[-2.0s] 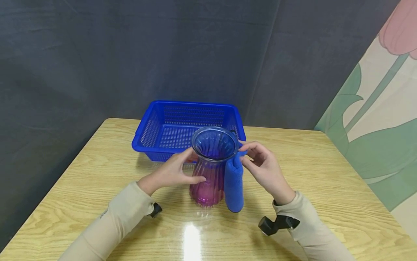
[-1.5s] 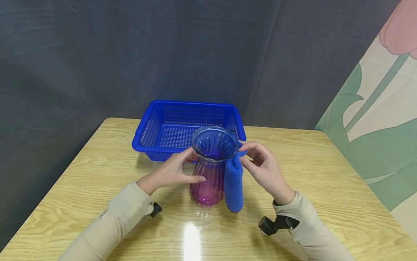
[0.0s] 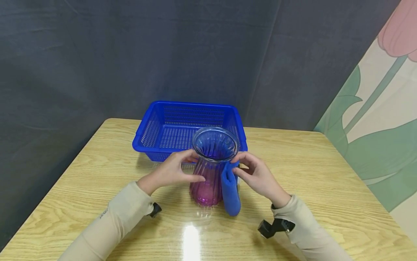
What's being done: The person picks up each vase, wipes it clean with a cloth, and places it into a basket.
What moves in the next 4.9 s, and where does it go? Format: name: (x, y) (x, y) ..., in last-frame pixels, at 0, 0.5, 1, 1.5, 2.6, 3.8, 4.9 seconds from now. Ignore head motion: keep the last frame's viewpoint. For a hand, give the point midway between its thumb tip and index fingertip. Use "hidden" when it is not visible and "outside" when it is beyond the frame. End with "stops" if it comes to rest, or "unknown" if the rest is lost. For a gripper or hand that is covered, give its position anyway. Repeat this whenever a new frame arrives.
folded blue cloth: (230, 187) (232, 191) (232, 189) (232, 184) (235, 179) (232, 191) (239, 178)
right hand: (238, 167) (238, 172) (238, 168) (242, 158) (247, 155) (238, 171) (251, 153)

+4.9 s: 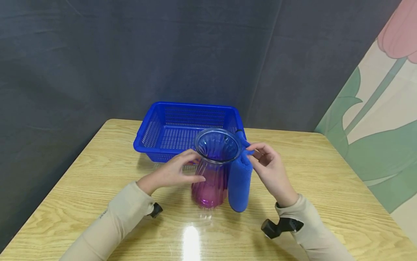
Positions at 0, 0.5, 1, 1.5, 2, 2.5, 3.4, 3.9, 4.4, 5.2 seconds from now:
folded blue cloth: (240, 179) (240, 178) (233, 184) (231, 186) (233, 190) (232, 187) (239, 178) (232, 185) (232, 189) (234, 191)
right hand: (251, 154) (253, 153) (244, 159) (240, 164) (240, 170) (242, 162) (250, 153) (241, 162) (240, 168) (240, 170)

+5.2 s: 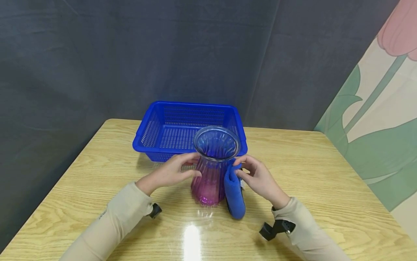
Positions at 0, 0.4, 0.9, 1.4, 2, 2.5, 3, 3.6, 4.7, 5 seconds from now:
folded blue cloth: (234, 191) (232, 187) (236, 182) (241, 175) (239, 178) (233, 183) (231, 185) (231, 188) (236, 180) (240, 176)
right hand: (239, 169) (241, 163) (247, 154) (253, 148) (250, 151) (243, 156) (238, 159) (238, 164) (246, 154) (250, 151)

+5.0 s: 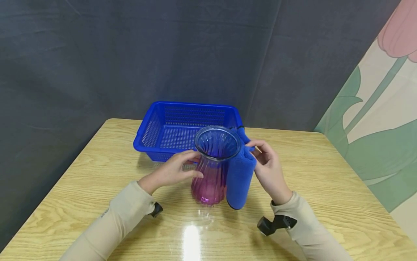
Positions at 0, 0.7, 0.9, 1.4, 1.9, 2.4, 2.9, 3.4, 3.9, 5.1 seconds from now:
folded blue cloth: (240, 175) (233, 184) (232, 184) (232, 188) (234, 191) (233, 188) (235, 182) (242, 174) (241, 176) (234, 188)
right hand: (251, 151) (241, 159) (239, 161) (239, 168) (239, 171) (240, 166) (245, 158) (254, 150) (249, 153) (240, 167)

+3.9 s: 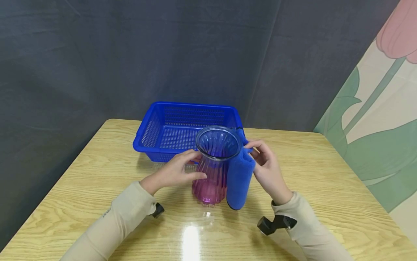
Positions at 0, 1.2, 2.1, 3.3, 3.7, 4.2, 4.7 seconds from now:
folded blue cloth: (240, 176) (234, 188) (234, 187) (242, 174) (240, 177) (235, 182) (234, 186)
right hand: (249, 153) (240, 167) (240, 165) (251, 151) (247, 153) (242, 157) (240, 165)

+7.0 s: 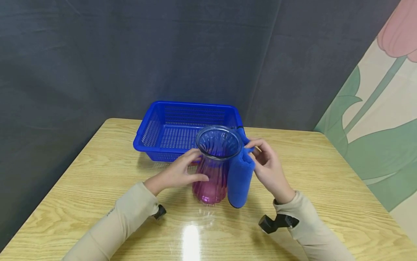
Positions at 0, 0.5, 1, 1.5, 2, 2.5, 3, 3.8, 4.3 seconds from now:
folded blue cloth: (240, 175) (237, 179) (233, 182) (234, 184) (235, 189) (237, 191) (234, 187) (242, 175) (241, 174)
right hand: (251, 151) (247, 156) (242, 160) (240, 163) (240, 169) (241, 172) (241, 166) (253, 150) (252, 151)

